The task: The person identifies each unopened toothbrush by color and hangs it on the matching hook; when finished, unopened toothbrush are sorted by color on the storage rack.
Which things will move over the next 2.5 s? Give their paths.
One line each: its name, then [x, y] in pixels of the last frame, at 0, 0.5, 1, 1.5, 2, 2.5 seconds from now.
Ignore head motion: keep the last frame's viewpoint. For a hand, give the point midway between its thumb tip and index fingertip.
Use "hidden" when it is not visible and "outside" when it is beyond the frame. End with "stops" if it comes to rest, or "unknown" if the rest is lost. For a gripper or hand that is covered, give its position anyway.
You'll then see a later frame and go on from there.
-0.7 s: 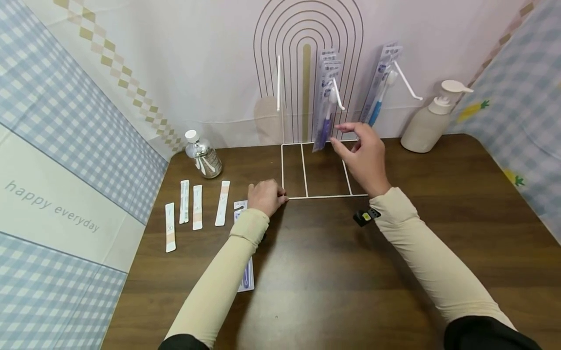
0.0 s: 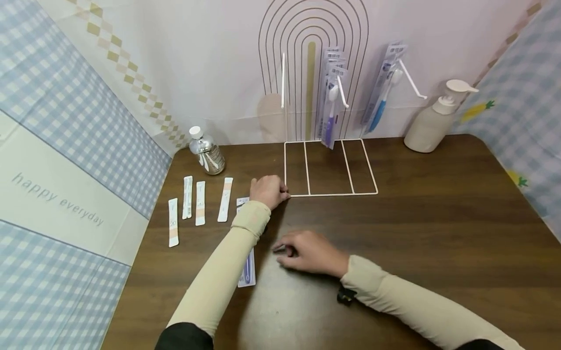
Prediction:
purple toothbrush in sealed package: [249, 259] [248, 255] [260, 258] [307, 262] [355, 156] [342, 143]

